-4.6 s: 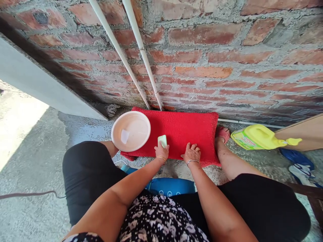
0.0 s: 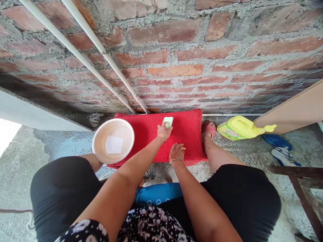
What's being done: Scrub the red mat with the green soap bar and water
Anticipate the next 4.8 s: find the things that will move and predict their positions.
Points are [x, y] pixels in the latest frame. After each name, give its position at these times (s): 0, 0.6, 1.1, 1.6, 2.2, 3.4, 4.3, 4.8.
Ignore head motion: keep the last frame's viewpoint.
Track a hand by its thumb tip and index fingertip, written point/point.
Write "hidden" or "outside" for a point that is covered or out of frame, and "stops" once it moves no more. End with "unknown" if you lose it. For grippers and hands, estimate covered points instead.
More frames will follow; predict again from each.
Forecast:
light green soap bar: [168, 122] [158, 116] [168, 124] [162, 132] [161, 129] [152, 140] [156, 159] [175, 140]
left hand: [171, 127]/[166, 123] [164, 119]/[158, 118] [171, 131]/[167, 124] [164, 139]/[160, 131] [163, 136]/[159, 129] [156, 146]/[151, 140] [147, 165]/[149, 155] [144, 168]/[141, 156]
right hand: [176, 150]/[177, 144] [173, 154]/[177, 144] [174, 153]/[177, 144] [173, 155]/[177, 144] [172, 156]/[177, 144] [172, 157]/[177, 144] [160, 166]/[156, 153] [177, 147]/[177, 138]

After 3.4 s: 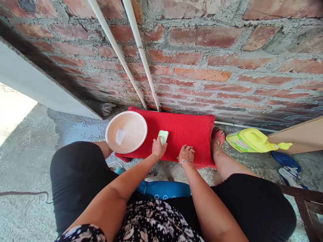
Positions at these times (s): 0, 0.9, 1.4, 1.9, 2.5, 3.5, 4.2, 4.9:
light green soap bar: [163, 137] [164, 156] [186, 141] [186, 142] [172, 141] [203, 138] [213, 148] [185, 157]
left hand: [166, 144]/[161, 137] [156, 161]/[159, 151] [151, 163]/[148, 150] [151, 159]/[149, 150] stops
right hand: [180, 157]/[186, 146] [168, 164]/[165, 150] [188, 148]/[188, 139] [190, 149]/[188, 141] [176, 149]/[174, 140] [200, 143]/[206, 137] [206, 151]/[210, 146] [195, 162]/[190, 152]

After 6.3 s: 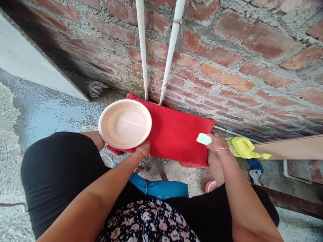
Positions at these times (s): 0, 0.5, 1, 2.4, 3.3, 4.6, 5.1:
light green soap bar: [204, 139] [206, 139] [192, 142] [194, 132] [191, 121] [191, 137] [182, 126]
right hand: [206, 144]/[205, 136] [207, 144]/[207, 138] [192, 144]/[191, 140] [191, 138]/[196, 134] [189, 127]/[194, 123] [189, 140]/[195, 138] [180, 134]/[181, 125]

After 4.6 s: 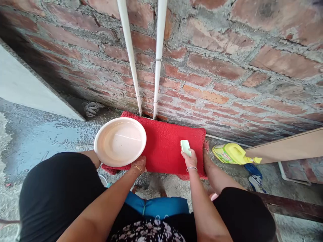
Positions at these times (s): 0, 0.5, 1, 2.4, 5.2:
light green soap bar: [186, 147] [175, 137] [210, 148] [188, 138] [144, 162]
left hand: [144, 170]/[143, 162] [143, 169]/[144, 161] [143, 170]/[144, 161] [144, 170]/[143, 162] [138, 193]/[143, 184]
right hand: [184, 151]/[189, 149] [175, 145]/[174, 136] [209, 153]/[209, 147] [175, 137]/[172, 136] [145, 170]/[146, 160]

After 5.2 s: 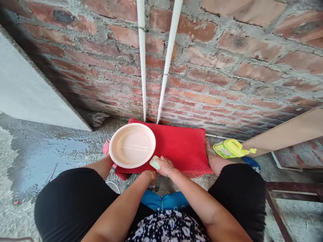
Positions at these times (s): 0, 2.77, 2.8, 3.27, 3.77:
light green soap bar: [155, 163] [204, 153] [205, 153] [200, 150] hidden

